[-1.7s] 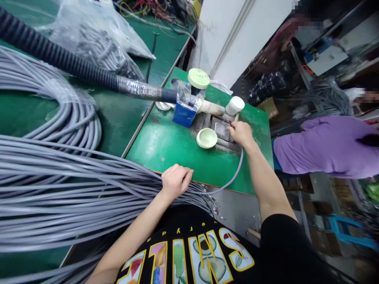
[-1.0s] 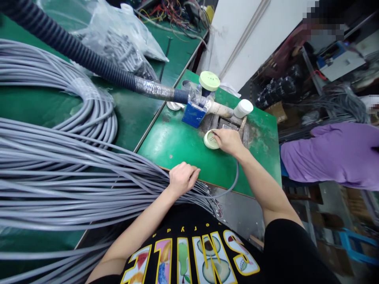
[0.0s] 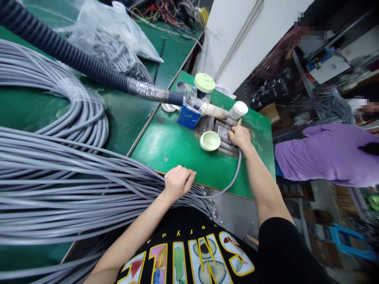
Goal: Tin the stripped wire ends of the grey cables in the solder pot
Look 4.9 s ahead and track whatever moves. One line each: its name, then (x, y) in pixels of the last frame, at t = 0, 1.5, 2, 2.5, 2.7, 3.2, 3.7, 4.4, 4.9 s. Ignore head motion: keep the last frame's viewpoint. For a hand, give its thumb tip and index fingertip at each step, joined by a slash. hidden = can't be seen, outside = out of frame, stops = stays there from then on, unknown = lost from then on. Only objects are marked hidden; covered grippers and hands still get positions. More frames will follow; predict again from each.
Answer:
grey cable with stripped wire ends: (235, 177) (204, 183) (203, 180) (207, 212) (205, 211) (200, 212) (204, 203) (200, 200) (197, 203)
left hand: (194, 174)/(193, 175) (194, 173)/(190, 176) (198, 173)/(205, 172) (202, 190)/(207, 188) (202, 196)/(208, 191) (202, 195)/(208, 191) (203, 187)/(205, 195) (196, 180)/(202, 179) (198, 183)/(204, 186)
right hand: (230, 132)/(230, 133) (198, 187)/(196, 180) (201, 181)/(200, 193) (198, 182)/(195, 171) (194, 185)/(198, 186) (206, 163)/(206, 165) (195, 176)/(194, 173) (203, 175)/(199, 175) (203, 173)/(200, 169)

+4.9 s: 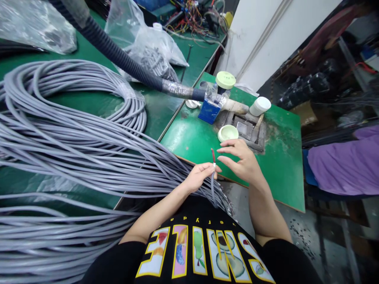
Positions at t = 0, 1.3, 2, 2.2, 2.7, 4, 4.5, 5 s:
grey cable with stripped wire ends: (213, 185) (213, 184) (215, 184) (215, 183) (213, 184) (249, 197) (270, 217) (299, 245)
left hand: (215, 166)/(220, 171) (213, 165)/(217, 170) (216, 168)/(217, 175) (215, 167)/(218, 174) (212, 166)/(217, 169) (251, 179)/(254, 180) unknown
right hand: (220, 157)/(217, 153) (216, 155)/(214, 156) (209, 154)/(213, 154) (212, 153)/(215, 157) (217, 156)/(218, 158) (289, 169)/(284, 167) (275, 194)/(263, 181) (307, 178)/(294, 170)

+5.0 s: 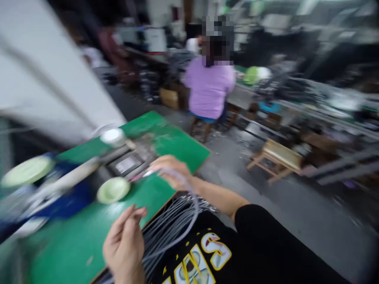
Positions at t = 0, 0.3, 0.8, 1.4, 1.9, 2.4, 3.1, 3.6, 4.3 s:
grey cable with stripped wire ends: (196, 207) (160, 174) (140, 193) (141, 199) (139, 202) (151, 178) (154, 177) (114, 245) (134, 258)
left hand: (132, 219)/(130, 210) (98, 244)/(100, 234) (90, 252)/(89, 246) (94, 251)/(95, 243) (95, 249)/(96, 242) (96, 248)/(97, 242) (98, 248)/(97, 241) (95, 251)/(122, 233) (104, 258)/(129, 242)
right hand: (151, 176)/(145, 177) (122, 152)/(118, 156) (76, 188)/(84, 188) (73, 200)/(82, 199) (68, 202)/(83, 197) (101, 156)/(107, 156) (105, 157)/(111, 158) (121, 247)/(105, 262) (146, 247)/(130, 273)

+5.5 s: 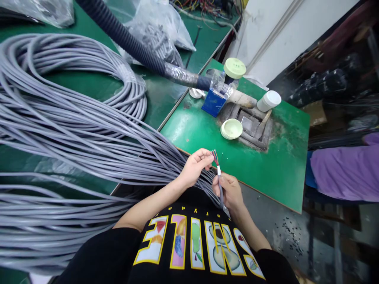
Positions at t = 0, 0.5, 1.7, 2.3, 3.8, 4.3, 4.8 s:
left hand: (215, 156)/(212, 158) (218, 159)/(214, 159) (213, 150)/(209, 153) (212, 151)/(207, 154) (210, 150)/(205, 155) (210, 151)/(204, 155) (214, 156)/(212, 159)

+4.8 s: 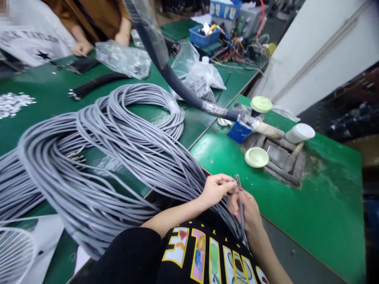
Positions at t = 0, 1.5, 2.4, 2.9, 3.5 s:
grey cable with stripped wire ends: (242, 215) (246, 205) (245, 206) (283, 202) (279, 200)
left hand: (238, 182)/(234, 183) (241, 180)/(237, 181) (239, 178)/(236, 180) (240, 174)/(239, 174) (240, 177)/(240, 178)
right hand: (238, 190)/(234, 204) (243, 183)/(240, 185) (243, 179)/(239, 179) (267, 157)/(269, 164) (256, 155)/(261, 161)

